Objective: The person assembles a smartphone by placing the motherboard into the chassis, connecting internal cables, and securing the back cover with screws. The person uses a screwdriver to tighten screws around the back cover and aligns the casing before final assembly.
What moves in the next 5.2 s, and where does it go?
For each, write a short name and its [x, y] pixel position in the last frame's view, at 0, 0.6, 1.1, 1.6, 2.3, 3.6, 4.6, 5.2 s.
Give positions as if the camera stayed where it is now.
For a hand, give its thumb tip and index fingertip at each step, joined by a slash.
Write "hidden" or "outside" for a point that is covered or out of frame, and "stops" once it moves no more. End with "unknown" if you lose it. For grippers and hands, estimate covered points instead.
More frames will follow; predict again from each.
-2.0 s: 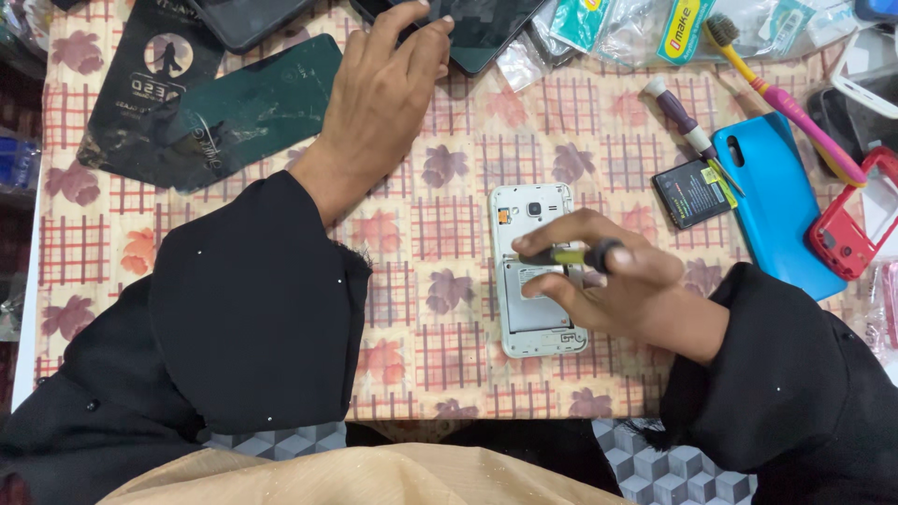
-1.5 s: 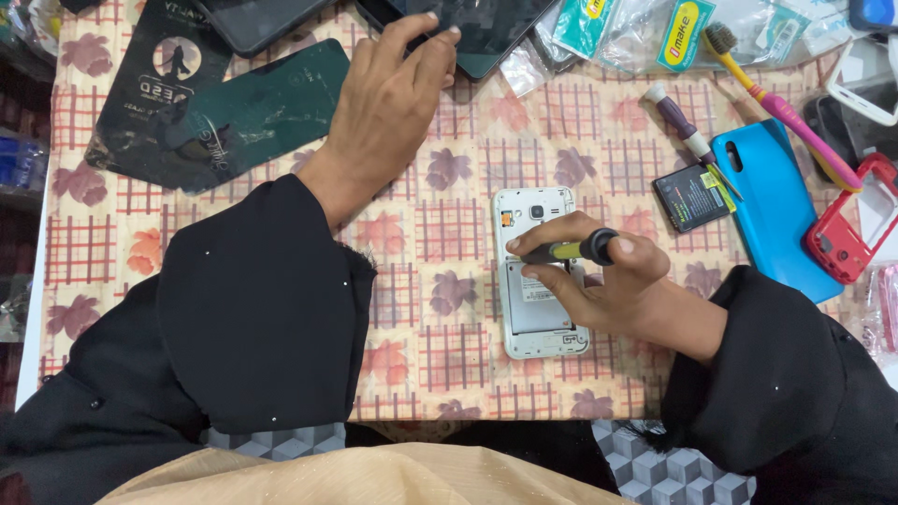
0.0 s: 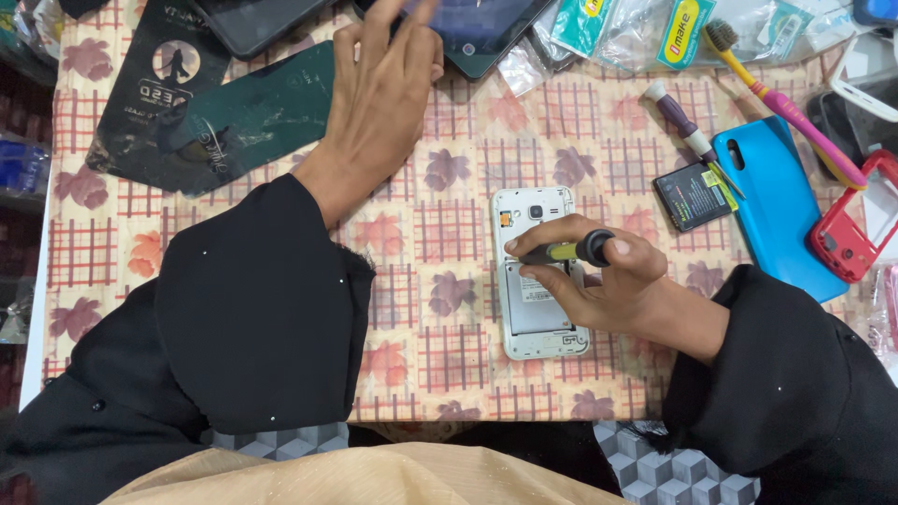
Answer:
black and yellow-green screwdriver: [561, 251] [575, 234] [566, 254] [559, 265] [687, 211] [636, 230] [696, 280] [668, 273]
left hand: [425, 61]/[429, 48] [427, 62]/[429, 36] [422, 60]/[430, 24] [480, 134]/[467, 128] [524, 234]/[518, 205] [524, 270]/[536, 224] [523, 220]/[529, 179] [525, 221]/[529, 179]
right hand: [528, 266]/[586, 235] [523, 267]/[604, 222] [547, 267]/[582, 241] [534, 283]/[576, 255] [601, 224]/[789, 182] [595, 248]/[699, 184] [770, 271]/[649, 282] [712, 283]/[631, 282]

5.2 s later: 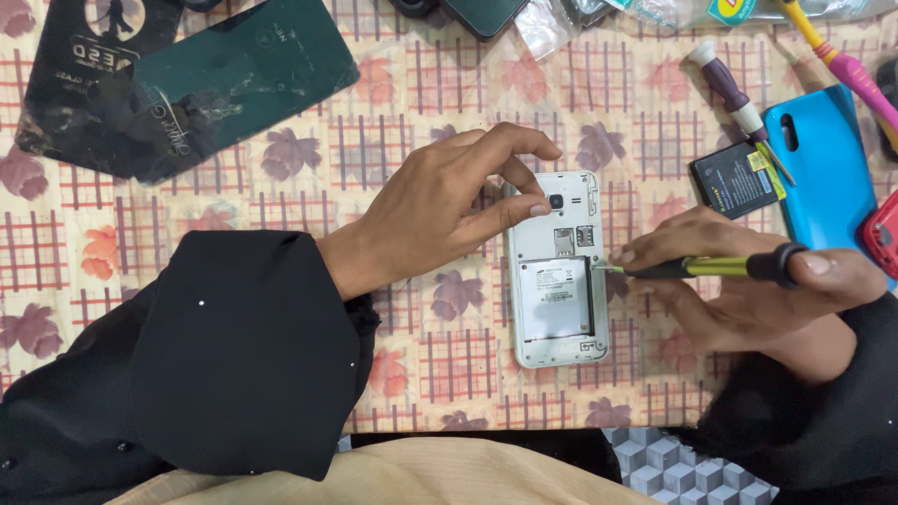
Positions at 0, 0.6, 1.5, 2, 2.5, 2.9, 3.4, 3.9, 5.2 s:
black and yellow-green screwdriver: [702, 267] [695, 252] [694, 234] [697, 261] [700, 263] [694, 268] [753, 237] [767, 243] [634, 226]
white smartphone with open back: [557, 269] [556, 264] [558, 255] [557, 259] [557, 262] [552, 262] [554, 266] [568, 300] [558, 295]
left hand: [543, 208]/[549, 158] [542, 199]/[547, 155] [539, 186]/[545, 149] [538, 187]/[546, 150] [540, 191]/[544, 152] [547, 257]/[555, 162] [538, 271]/[554, 164] [543, 293]/[554, 224] [540, 206]/[550, 157]
right hand: [755, 282]/[656, 273] [707, 311]/[671, 283] [678, 286]/[657, 260] [656, 292]/[670, 234] [679, 245]/[695, 223] [758, 265]/[688, 252] [655, 252]/[837, 239] [670, 258]/[895, 252] [613, 253]/[677, 189]

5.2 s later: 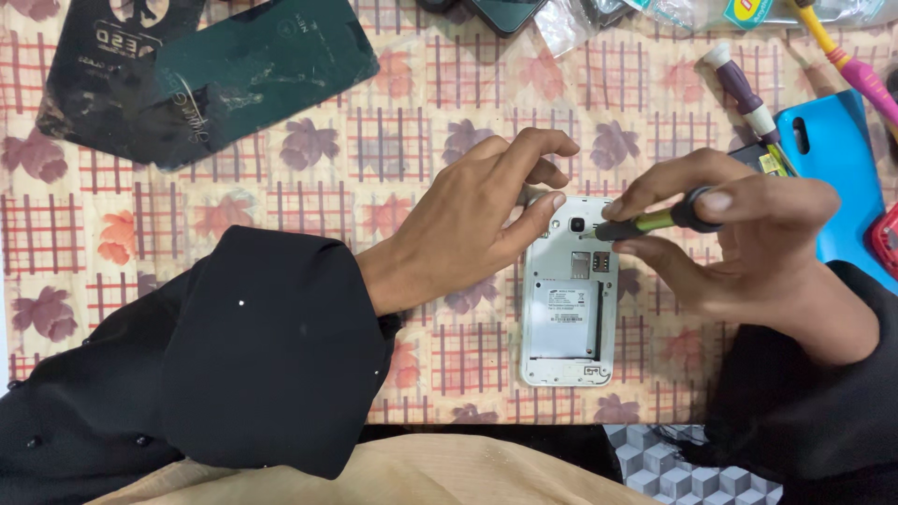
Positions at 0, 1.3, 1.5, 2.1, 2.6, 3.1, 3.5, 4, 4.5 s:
black and yellow-green screwdriver: [650, 222] [682, 221] [675, 226] [657, 247] [680, 249] [670, 241] [674, 242] [666, 277] [634, 294]
left hand: [552, 200]/[564, 150] [545, 200]/[563, 151] [546, 202]/[563, 152] [544, 227]/[552, 152] [528, 263]/[553, 187] [523, 284]/[574, 205] [522, 280]/[574, 206] [520, 270]/[572, 205] [522, 266]/[574, 204]
right hand: [625, 250]/[698, 184] [663, 240]/[751, 191] [645, 244]/[749, 190] [623, 271]/[705, 223] [647, 263]/[728, 227] [629, 265]/[724, 225] [630, 261]/[730, 229] [714, 288]/[644, 255] [714, 311]/[601, 285]

